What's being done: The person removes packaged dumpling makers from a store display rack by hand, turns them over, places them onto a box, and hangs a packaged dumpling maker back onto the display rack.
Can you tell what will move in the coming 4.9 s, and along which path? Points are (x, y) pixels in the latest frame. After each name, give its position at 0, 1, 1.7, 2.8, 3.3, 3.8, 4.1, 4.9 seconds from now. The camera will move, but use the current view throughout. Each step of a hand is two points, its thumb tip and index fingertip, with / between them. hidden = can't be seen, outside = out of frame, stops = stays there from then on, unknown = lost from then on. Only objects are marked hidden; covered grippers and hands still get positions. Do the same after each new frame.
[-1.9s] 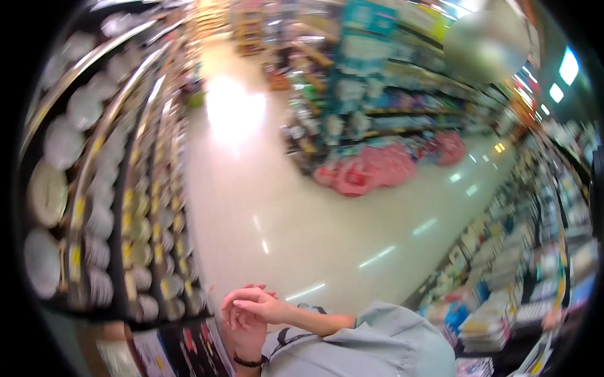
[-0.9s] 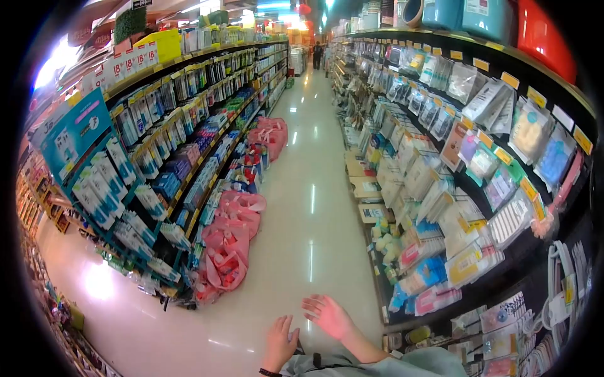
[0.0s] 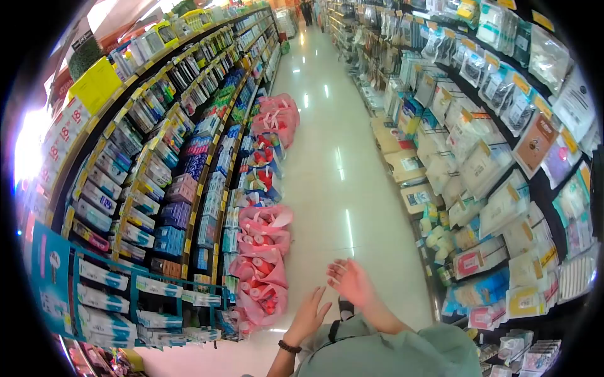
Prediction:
packaged white dumpling maker: hidden hidden hidden (386, 19) (386, 19) (386, 19) (386, 19) (370, 15)
left hand: (331, 304)/(323, 287) (312, 121)/(311, 116) (326, 83)/(327, 82) (339, 45)/(340, 44) (350, 41)/(352, 38) (367, 25)/(369, 23) (374, 21)/(376, 18) (360, 17)/(363, 17)
right hand: (350, 260)/(337, 262) (338, 112)/(333, 113) (333, 70)/(331, 70) (348, 39)/(346, 40) (364, 27)/(363, 27) (380, 25)/(382, 26) (381, 24)/(382, 24) (361, 20)/(362, 21)

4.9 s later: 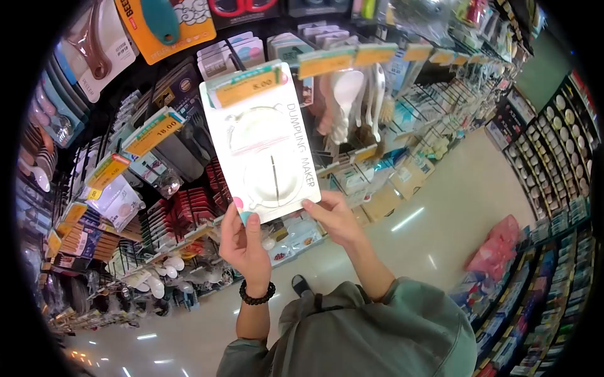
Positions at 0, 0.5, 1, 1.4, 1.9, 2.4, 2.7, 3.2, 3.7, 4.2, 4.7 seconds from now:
packaged white dumpling maker: (261, 143) (364, 235) (469, 277) (496, 267) (526, 224) (532, 211) (532, 196) (535, 168) (530, 142) (532, 139) (540, 145)
left hand: (253, 215)/(236, 197) (354, 295)/(348, 287) (448, 320)/(455, 315) (480, 272)/(476, 256) (512, 230)/(503, 224) (522, 213)/(516, 210) (525, 196)/(520, 192) (531, 165)/(526, 164) (523, 137)/(520, 138) (524, 132)/(524, 133) (535, 137)/(533, 138)
right hand: (305, 203)/(292, 200) (392, 287)/(414, 249) (465, 298)/(459, 287) (491, 288)/(489, 276) (522, 250)/(522, 238) (530, 234)/(530, 225) (533, 215)/(531, 208) (536, 184)/(534, 180) (531, 154)/(529, 152) (533, 147)/(532, 147) (542, 151)/(541, 150)

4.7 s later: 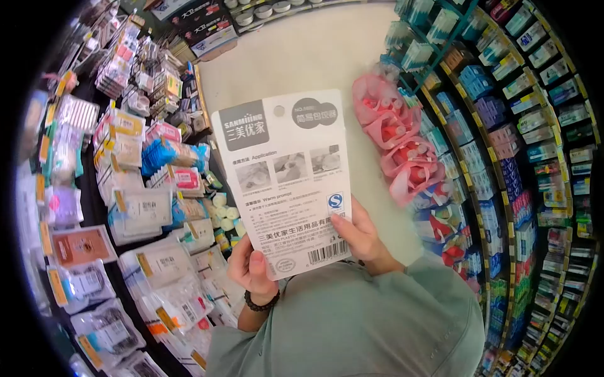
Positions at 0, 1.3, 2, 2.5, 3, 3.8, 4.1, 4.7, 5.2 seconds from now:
packaged white dumpling maker: (287, 183) (233, 24) outside outside outside outside outside outside outside
left hand: (253, 257)/(251, 227) (200, 30)/(210, 30) outside outside outside outside outside outside outside
right hand: (328, 219)/(315, 184) (239, 11)/(240, 10) outside outside outside outside outside outside outside

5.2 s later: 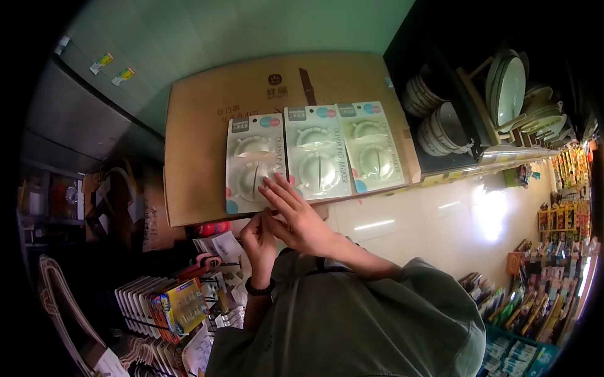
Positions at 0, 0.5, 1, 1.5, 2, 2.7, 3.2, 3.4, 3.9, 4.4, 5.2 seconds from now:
left hand: (267, 214)/(273, 210) (294, 216)/(296, 209) (403, 318)/(428, 305) (418, 344)/(431, 333) (427, 372)/(434, 370) outside outside outside outside outside outside
right hand: (272, 222)/(265, 189) (301, 230)/(294, 211) (419, 253)/(407, 237) (445, 343)/(449, 335) (426, 376)/(431, 370) outside outside outside outside outside outside

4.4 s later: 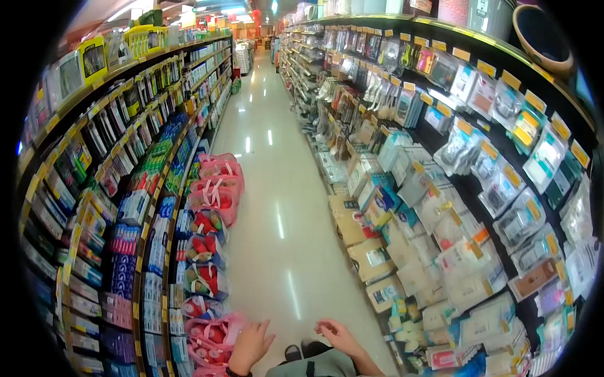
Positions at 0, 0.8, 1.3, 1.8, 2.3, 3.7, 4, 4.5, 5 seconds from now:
left hand: (275, 338)/(268, 323) (292, 198)/(291, 191) (291, 157)/(291, 155) (304, 123)/(305, 118) (327, 101)/(329, 97) (350, 74)/(353, 75) stops
right hand: (322, 328)/(316, 323) (304, 177)/(300, 177) (298, 151)/(295, 153) (311, 115)/(309, 115) (345, 88)/(345, 88) (353, 76)/(354, 76) stops

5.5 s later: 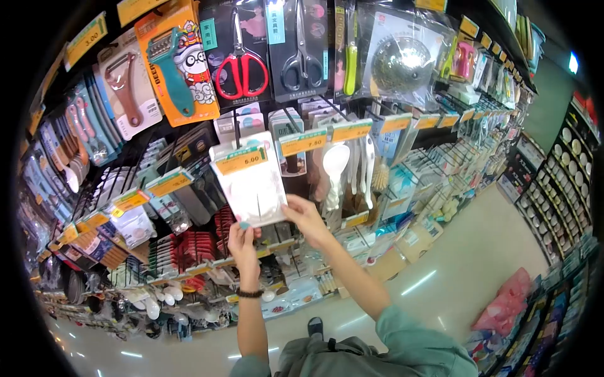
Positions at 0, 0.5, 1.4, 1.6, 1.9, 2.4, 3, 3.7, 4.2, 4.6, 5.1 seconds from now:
packaged white dumpling maker: (250, 182) (258, 210) (476, 244) (496, 257) (510, 266) (533, 236) (552, 238) (556, 220) (555, 197) (550, 181) (548, 177)
left hand: (250, 227)/(248, 223) (261, 267)/(256, 262) (434, 266)/(434, 262) (456, 269)/(458, 265) (476, 265)/(478, 263) (513, 231)/(513, 240) (538, 237)/(537, 238) (549, 221)/(548, 220) (550, 201)/(549, 196) (547, 188)/(544, 189) (545, 174)/(544, 178)
right hand: (282, 208)/(276, 200) (302, 243)/(296, 235) (485, 238)/(482, 237) (505, 254)/(502, 253) (514, 270)/(513, 269) (538, 249)/(534, 246) (552, 245)/(549, 244) (554, 230)/(551, 224) (554, 204)/(551, 204) (550, 188)/(550, 186) (553, 183)/(552, 182)

